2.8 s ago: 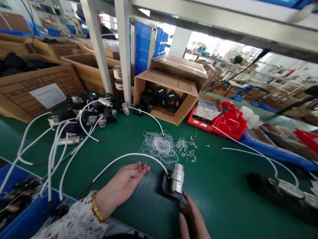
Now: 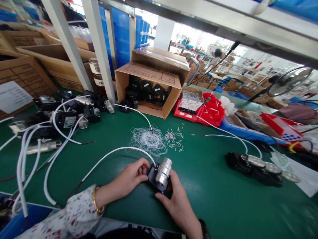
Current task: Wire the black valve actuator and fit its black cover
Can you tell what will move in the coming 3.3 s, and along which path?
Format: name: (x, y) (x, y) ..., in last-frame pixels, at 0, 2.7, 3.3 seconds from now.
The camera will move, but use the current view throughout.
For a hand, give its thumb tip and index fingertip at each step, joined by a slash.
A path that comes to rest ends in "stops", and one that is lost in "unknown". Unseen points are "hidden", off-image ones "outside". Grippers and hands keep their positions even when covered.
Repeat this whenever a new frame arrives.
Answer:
black valve actuator with steel valve and white cable: (160, 176) (218, 150) (222, 152)
left hand: (148, 179)/(150, 171) (144, 152)/(149, 148) (91, 144)/(95, 140)
right hand: (160, 193)/(164, 169) (211, 151)/(217, 142) (186, 131)/(191, 126)

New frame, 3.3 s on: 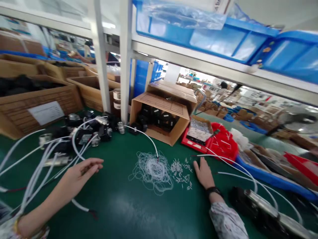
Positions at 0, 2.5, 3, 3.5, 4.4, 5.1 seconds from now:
black valve actuator with silver motor and white cable: hidden (131, 211) (132, 209) (131, 209) (130, 208) (151, 210)
thin translucent sealing ring: hidden hidden hidden hidden (190, 226) (202, 229)
left hand: (100, 166)/(103, 162) (126, 232)/(135, 191) (127, 238)/(134, 188) (124, 237)/(134, 188) (129, 225)/(133, 189) (154, 232)/(151, 191)

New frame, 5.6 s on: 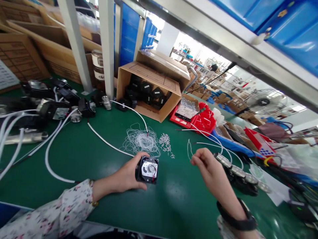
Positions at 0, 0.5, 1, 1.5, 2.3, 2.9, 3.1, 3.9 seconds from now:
thin translucent sealing ring: (190, 151) (176, 159) (159, 169) (153, 167) (153, 170) (145, 170) (145, 170) (147, 172)
left hand: (147, 190)/(149, 158) (148, 190)/(149, 157) (147, 192)/(149, 156) (146, 187)/(148, 154) (146, 187)/(148, 154) (143, 187)/(143, 160) (142, 188)/(142, 157) (142, 189)/(143, 159)
right hand: (194, 158)/(195, 163) (148, 176)/(148, 180) (160, 158)/(161, 162) (158, 156)/(159, 162) (162, 162)/(163, 167) (151, 158)/(146, 152) (146, 158)/(144, 158) (145, 158)/(150, 160)

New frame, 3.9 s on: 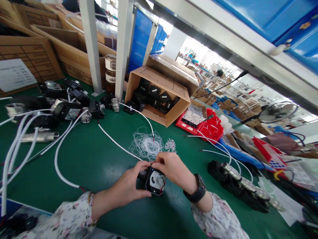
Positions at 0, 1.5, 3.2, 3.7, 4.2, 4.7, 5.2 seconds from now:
black valve actuator with silver motor and white cable: (154, 181) (156, 177) hidden (157, 174) (154, 175) (154, 177) (149, 190)
black plastic actuator cover: hidden hidden (157, 109) (198, 203) (170, 182) (163, 174) (155, 194)
left hand: (150, 198)/(152, 166) (147, 180)/(156, 158) unknown
right hand: (153, 164)/(158, 167) (165, 183)/(167, 167) (160, 109)/(161, 111) (199, 222)/(202, 205) (164, 199)/(174, 165) (167, 184)/(163, 173) (154, 208)/(159, 184)

